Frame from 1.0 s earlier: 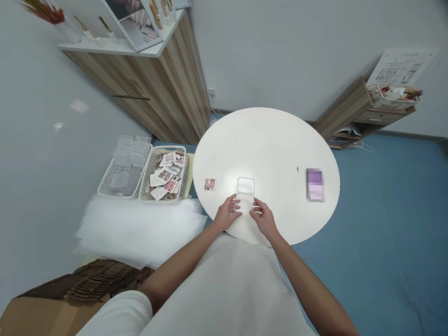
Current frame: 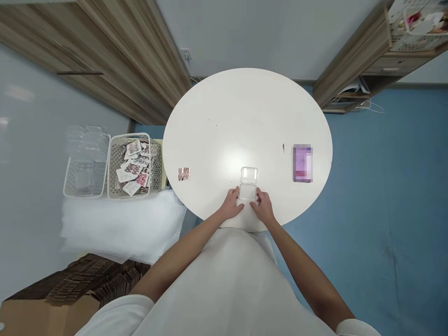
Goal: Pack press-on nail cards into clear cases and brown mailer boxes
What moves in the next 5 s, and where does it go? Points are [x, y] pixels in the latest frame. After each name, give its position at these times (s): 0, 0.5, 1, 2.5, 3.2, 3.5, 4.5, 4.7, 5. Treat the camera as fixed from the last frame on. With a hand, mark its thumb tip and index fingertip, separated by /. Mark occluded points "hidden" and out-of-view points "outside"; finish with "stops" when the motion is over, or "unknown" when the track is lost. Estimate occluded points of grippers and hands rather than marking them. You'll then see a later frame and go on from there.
clear plastic hinged case: [248, 187] [249, 185] [249, 185] [249, 185] [249, 185] [248, 185] [241, 203] [235, 217] [231, 228]
press-on nail card: [184, 174] [184, 174] [186, 174] [248, 193] [247, 191] [247, 190] [240, 208] [234, 222] [229, 236]
left hand: [243, 205]/[241, 187] [189, 192]/[187, 180] [185, 182]/[182, 168] [241, 202]/[242, 186] [243, 201]/[240, 183] [241, 200]/[237, 189] [231, 213]/[234, 204] [224, 226]/[228, 214] [217, 237]/[223, 225]
right hand: [252, 202]/[257, 187] [216, 191]/[219, 177] [192, 181]/[194, 166] [253, 202]/[252, 187] [254, 200]/[254, 185] [255, 201]/[257, 185] [256, 209]/[255, 198] [250, 212]/[244, 204] [244, 226]/[243, 210]

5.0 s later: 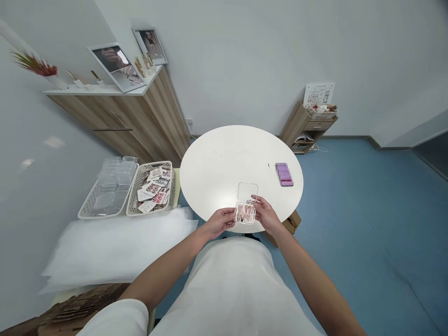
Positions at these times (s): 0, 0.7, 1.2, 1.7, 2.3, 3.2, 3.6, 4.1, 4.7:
clear plastic hinged case: [246, 206] [244, 210] [244, 211] [246, 212] [240, 207] [197, 191] [187, 180] stops
press-on nail card: [245, 214] [244, 210] [244, 211] [246, 212] [241, 208] [197, 191] [187, 180] stops
left hand: [236, 215]/[238, 211] [235, 214]/[238, 209] [235, 211]/[240, 212] [240, 217]/[237, 226] [232, 213]/[232, 207] [195, 195]/[188, 193] [187, 186]/[183, 182] [189, 189]/[183, 182] [197, 225]/[190, 221]
right hand: [255, 203]/[251, 197] [256, 209]/[254, 201] [252, 215]/[253, 208] [251, 218]/[255, 213] [244, 212]/[250, 208] [202, 197]/[205, 189] [192, 189]/[195, 178] [191, 190]/[197, 176] [213, 212]/[212, 205]

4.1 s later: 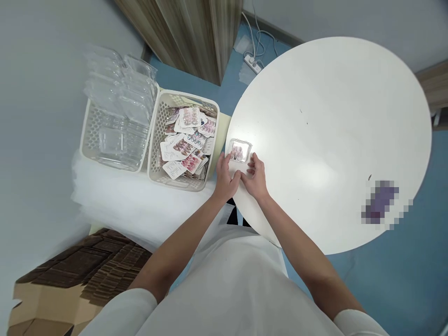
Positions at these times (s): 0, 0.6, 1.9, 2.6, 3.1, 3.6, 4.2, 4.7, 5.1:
white foam wrapping sheet: [140, 201] [140, 201] [140, 201] [139, 203] [137, 210] [163, 231] [254, 246] [310, 216] [306, 198]
left hand: [238, 172]/[231, 155] [239, 232]/[230, 217] [165, 243]/[165, 222] [161, 214]/[166, 210] [157, 222]/[161, 216] [169, 247]/[162, 232] [230, 240]/[225, 222] [283, 215]/[280, 201] [281, 199]/[278, 187]
right hand: [240, 173]/[255, 152] [265, 227]/[262, 210] [180, 238]/[180, 209] [181, 225]/[163, 216] [157, 212]/[149, 206] [177, 237]/[146, 231] [283, 275]/[291, 258] [328, 236]/[343, 219] [318, 215]/[333, 198]

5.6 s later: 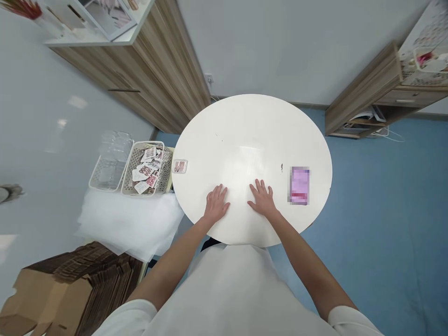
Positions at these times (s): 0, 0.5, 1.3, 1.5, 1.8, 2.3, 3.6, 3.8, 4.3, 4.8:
clear plastic hinged case: [180, 166] [180, 166] [179, 168] [185, 172] [223, 194] [240, 205] [237, 212] [238, 211] [236, 220] [235, 222]
press-on nail card: [180, 166] [180, 166] [179, 168] [185, 172] [223, 194] [240, 205] [237, 212] [238, 211] [236, 220] [235, 222]
left hand: [227, 202]/[226, 189] [226, 206]/[226, 192] [179, 176]/[178, 169] [182, 181]/[183, 174] [215, 206]/[218, 195] [232, 218]/[236, 206] [230, 230]/[234, 217] [231, 228]/[234, 217] [223, 221]/[232, 219] [226, 224]/[231, 220]
right hand: [250, 202]/[250, 186] [248, 199]/[249, 186] [179, 181]/[186, 168] [186, 185]/[193, 173] [226, 208]/[229, 196] [245, 222]/[245, 207] [241, 224]/[239, 215] [240, 224]/[239, 215] [238, 230]/[238, 217] [242, 228]/[241, 223]

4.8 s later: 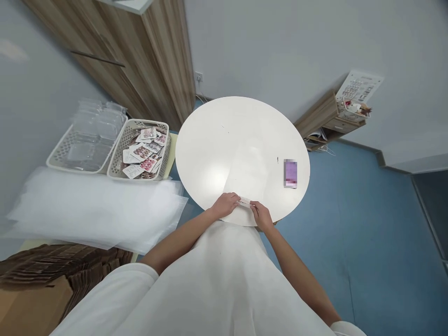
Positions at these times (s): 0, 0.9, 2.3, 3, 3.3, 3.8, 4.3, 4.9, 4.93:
clear plastic hinged case: [245, 202] [246, 197] [241, 203] [237, 192] stops
white foam wrapping sheet: [246, 177] [247, 176] [241, 184] [235, 180] [235, 181] [238, 181] [238, 181] [235, 180] [235, 180]
left hand: [238, 204]/[241, 201] [243, 198]/[247, 190] [236, 212]/[239, 199] [228, 189]/[225, 192] [222, 187]/[218, 191] [231, 198]/[235, 189] [233, 205]/[240, 195] stops
right hand: [253, 206]/[249, 203] [252, 198]/[246, 196] [243, 213]/[242, 201] [244, 193]/[243, 192] [249, 188]/[246, 187] [253, 196]/[262, 190] unknown

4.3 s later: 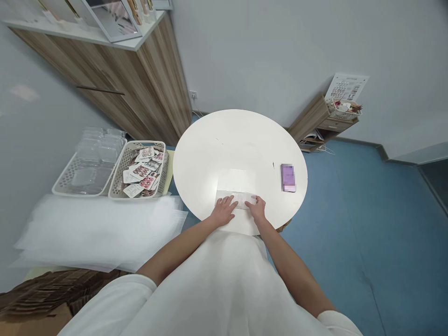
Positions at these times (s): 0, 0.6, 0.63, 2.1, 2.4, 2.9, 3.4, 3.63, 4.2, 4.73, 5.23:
white foam wrapping sheet: [237, 190] [233, 189] [233, 189] [232, 188] [233, 189] [233, 192] [232, 200] [233, 197] [232, 195] [231, 198] [229, 199]
left hand: [233, 215]/[239, 204] [233, 216]/[239, 203] [233, 216]/[238, 204] [233, 205]/[232, 206] [230, 209]/[234, 209] [230, 209]/[235, 199] [229, 219]/[230, 206] [227, 203]/[227, 199] [226, 199]/[222, 199] [229, 206]/[228, 198] [226, 203]/[221, 196]

